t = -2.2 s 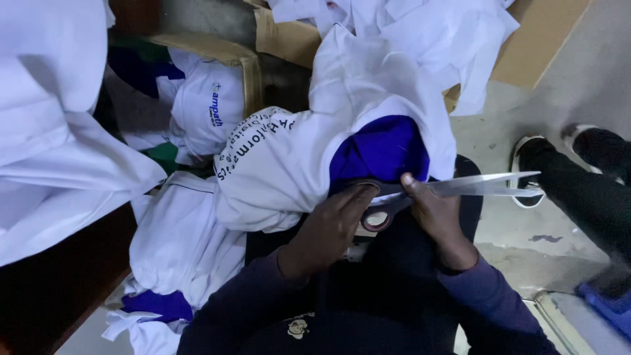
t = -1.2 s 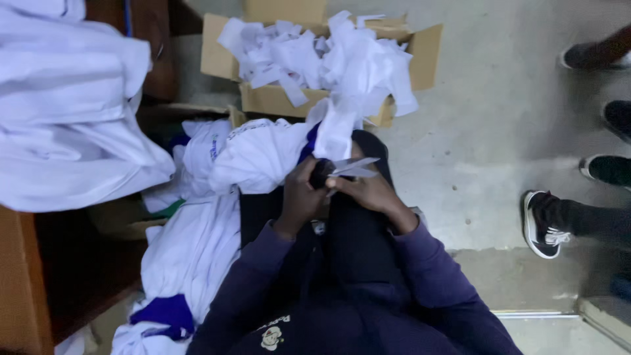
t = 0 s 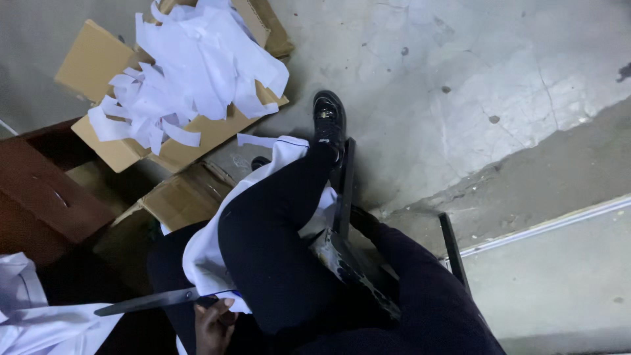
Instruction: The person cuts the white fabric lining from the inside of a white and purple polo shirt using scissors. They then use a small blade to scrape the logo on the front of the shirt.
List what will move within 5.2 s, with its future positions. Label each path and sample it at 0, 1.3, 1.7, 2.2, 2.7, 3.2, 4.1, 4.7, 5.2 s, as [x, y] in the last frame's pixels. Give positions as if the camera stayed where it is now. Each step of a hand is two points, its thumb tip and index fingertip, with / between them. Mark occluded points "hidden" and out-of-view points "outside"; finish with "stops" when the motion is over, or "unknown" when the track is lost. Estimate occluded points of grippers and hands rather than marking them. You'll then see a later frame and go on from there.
large black-handled scissors: [187, 295] [139, 347] outside outside outside outside outside outside outside
white and purple polo shirt: [217, 237] [222, 272] outside outside outside outside outside outside outside
small pink thread snips: hidden [407, 188] outside outside outside stops
left hand: [227, 306]/[218, 313] [202, 347]/[184, 343] outside outside outside outside outside outside outside
right hand: [352, 204]/[356, 222] [404, 199]/[406, 203] outside outside outside outside outside outside outside

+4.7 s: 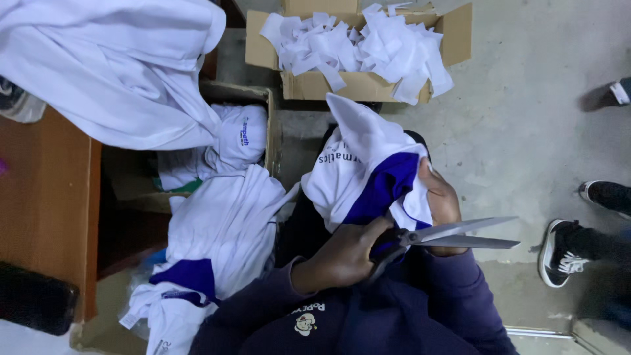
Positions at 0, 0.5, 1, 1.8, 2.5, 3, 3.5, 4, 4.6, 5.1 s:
large black-handled scissors: [412, 238] [320, 175] [346, 143] [333, 149] [323, 144] [346, 159] [387, 180] [358, 252] [351, 253] [359, 243]
white and purple polo shirt: [370, 173] [375, 168] [400, 183] [390, 171] [390, 139] [376, 140] [371, 168] [376, 183] [367, 179] [359, 175]
white fabric lining: hidden hidden [440, 162] [373, 210] [416, 192] [413, 200] [426, 179] [438, 183] [421, 166] [415, 178]
left hand: [392, 265]/[401, 226] [357, 201]/[344, 196] [375, 181]/[375, 158] [358, 188]/[356, 169] [364, 189]/[359, 165] [364, 205]/[362, 178] [410, 249]/[415, 203] [354, 290]/[362, 270] [345, 301]/[355, 265] [356, 287]/[355, 271]
right hand: [417, 160]/[383, 166] [420, 180]/[385, 188] [417, 188]/[409, 174] [389, 240]/[378, 218] [454, 256]/[480, 247] [418, 213]/[414, 233] [399, 248]/[404, 209] [436, 206]/[423, 204] [409, 206]/[397, 191] [397, 221]/[384, 213]

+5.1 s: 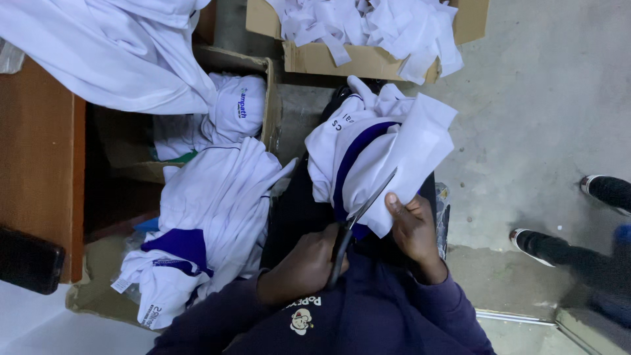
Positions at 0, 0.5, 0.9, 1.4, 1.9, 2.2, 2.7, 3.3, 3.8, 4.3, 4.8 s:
large black-handled scissors: [351, 222] [360, 206] [358, 205] [357, 193] [329, 202] [335, 218] [344, 231] [343, 227] [346, 224] [349, 222] [332, 224]
white and purple polo shirt: [355, 153] [350, 145] [352, 144] [348, 143] [373, 144] [372, 145] [366, 152] [362, 147] [363, 148] [367, 149] [371, 151]
white fabric lining: [412, 158] [405, 173] [409, 168] [397, 167] [423, 199] [444, 206] [454, 208] [436, 215] [436, 215] [445, 206] [485, 213]
left hand: [346, 266]/[345, 250] [354, 256]/[349, 252] [361, 243]/[357, 237] [361, 237]/[360, 231] [292, 221]/[304, 191] [299, 233]/[311, 206] [327, 272]/[337, 237] [327, 270]/[330, 238] [330, 265]/[331, 245] [317, 247]/[325, 216] [300, 250]/[314, 222]
right hand: [391, 202]/[378, 193] [382, 217]/[372, 221] [386, 215]/[377, 216] [378, 214]/[371, 221] [429, 228]/[411, 202] [423, 229]/[407, 208] [414, 221]/[425, 196] [391, 221]/[396, 198] [391, 223]/[409, 189] [429, 223]/[428, 200] [443, 227]/[462, 202]

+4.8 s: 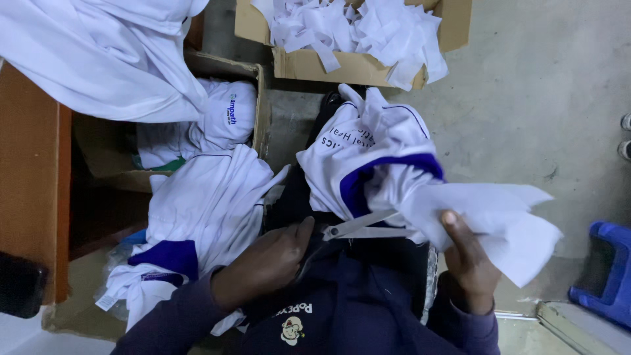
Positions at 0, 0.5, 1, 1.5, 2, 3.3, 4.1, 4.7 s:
large black-handled scissors: [333, 232] [349, 234] [359, 241] [359, 235] [359, 234] [343, 219] [334, 227] [334, 237]
white fabric lining: [483, 217] [441, 202] [440, 219] [428, 215] [419, 223] [408, 248] [390, 254] [380, 256]
left hand: [302, 259]/[315, 231] [336, 273]/[337, 250] [343, 283]/[349, 254] [345, 273]/[348, 245] [338, 275]/[342, 250] [312, 243]/[319, 222] [312, 260]/[313, 220] [322, 270]/[317, 264]
right hand: [442, 231]/[460, 207] [430, 216]/[442, 180] [425, 249]/[426, 238] [420, 240]/[431, 196] [409, 255]/[416, 222] [432, 216]/[414, 235] [406, 237]/[393, 223] [385, 233]/[379, 235]

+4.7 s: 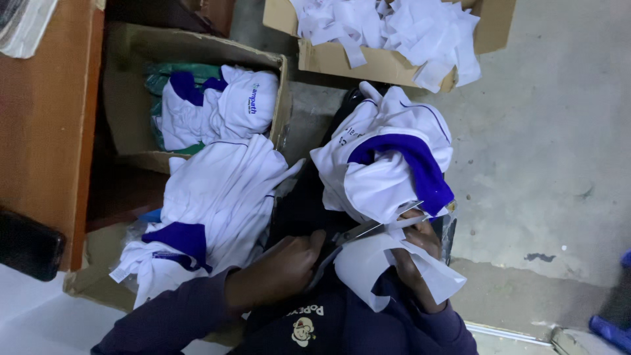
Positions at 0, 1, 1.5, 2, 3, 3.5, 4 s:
large black-handled scissors: [344, 238] [335, 154] [350, 145] [329, 150] [125, 306] [25, 156] [0, 160]
white and purple polo shirt: [385, 158] [395, 164] [397, 175] [390, 178] [193, 258] stops
white fabric lining: [389, 261] [456, 252] [439, 42] [428, 38] stops
left hand: [328, 269]/[324, 262] [352, 196]/[340, 169] [368, 164]/[352, 140] [362, 163]/[339, 140] outside/[124, 321] [34, 196]/outside [71, 174]/[56, 165]
right hand: [397, 240]/[391, 241] [482, 215]/[435, 215] [445, 36]/[445, 46] [481, 36]/[452, 56] [344, 203]/[332, 187] [355, 201]/[349, 190] [370, 227]/[365, 209]

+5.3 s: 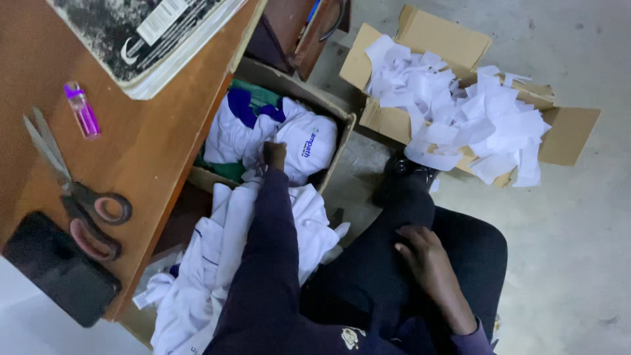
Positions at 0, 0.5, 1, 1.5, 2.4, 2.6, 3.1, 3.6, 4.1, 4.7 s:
small pink thread snips: hidden hidden [391, 306] [414, 323] [429, 339] [429, 336] [424, 345] stops
white and purple polo shirt: [304, 143] [325, 143] [488, 303] [451, 284] [448, 285] [446, 282] stops
left hand: [293, 139]/[279, 145] [382, 199]/[371, 206] outside [418, 354]/[436, 325] outside/[458, 354] outside/[459, 354] outside outside stops
right hand: [402, 248]/[400, 236] [435, 250]/[417, 231] outside/[542, 348] outside/[470, 334] outside/[474, 343] outside/[475, 339] [478, 352]/[472, 336] [482, 349]/[473, 327] [477, 348]/[470, 325] [477, 347]/[464, 331]

